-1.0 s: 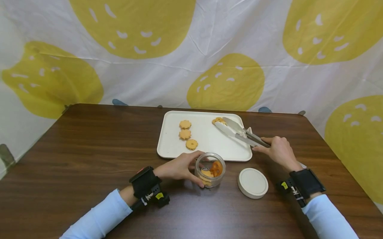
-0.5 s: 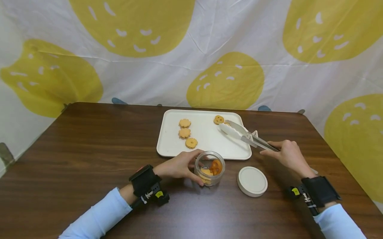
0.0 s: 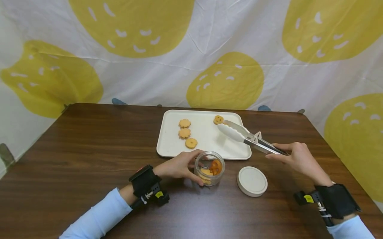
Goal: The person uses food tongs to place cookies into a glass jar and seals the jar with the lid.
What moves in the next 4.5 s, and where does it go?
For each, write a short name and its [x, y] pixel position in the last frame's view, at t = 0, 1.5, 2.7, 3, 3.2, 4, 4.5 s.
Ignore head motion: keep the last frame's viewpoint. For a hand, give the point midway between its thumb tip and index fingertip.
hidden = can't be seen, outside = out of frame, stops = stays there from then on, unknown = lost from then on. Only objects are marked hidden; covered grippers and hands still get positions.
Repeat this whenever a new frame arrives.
metal food tongs with white tips: [254, 140] [247, 167] [247, 167] [247, 167] [246, 165] [250, 140] hidden
round smiley-face cookie: hidden [208, 158] [206, 172] stops
right hand: [260, 149] [261, 169] [260, 169] [260, 168] [259, 167] [258, 146] unknown

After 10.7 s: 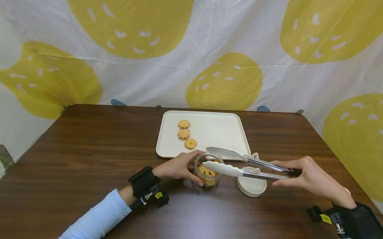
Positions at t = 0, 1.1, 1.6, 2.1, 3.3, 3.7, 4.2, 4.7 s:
metal food tongs with white tips: [251, 167] [230, 146] [221, 145] [219, 147] [218, 148] [220, 147] [227, 146] [238, 146]
round yellow cookie with center hole: [190, 143] [190, 143] [190, 143] [190, 143] [191, 142] [194, 140] [201, 138] [208, 135]
right hand: [264, 169] [241, 151] [231, 148] [228, 149] [228, 150] [231, 150] [239, 150] [249, 152]

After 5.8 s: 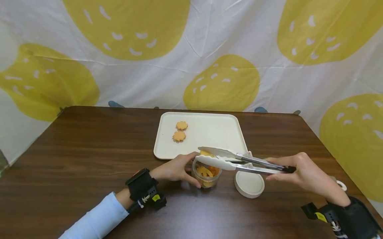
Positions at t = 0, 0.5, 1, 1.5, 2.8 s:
metal food tongs with white tips: [244, 163] [242, 170] [241, 170] [239, 170] hidden
round yellow cookie with center hole: [206, 154] [205, 164] [204, 164] [203, 164] [205, 172]

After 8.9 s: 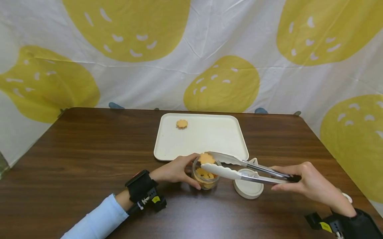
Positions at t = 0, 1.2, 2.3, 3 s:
flower-shaped sandwich cookie: [206, 159] [209, 166] [210, 170] [210, 170]

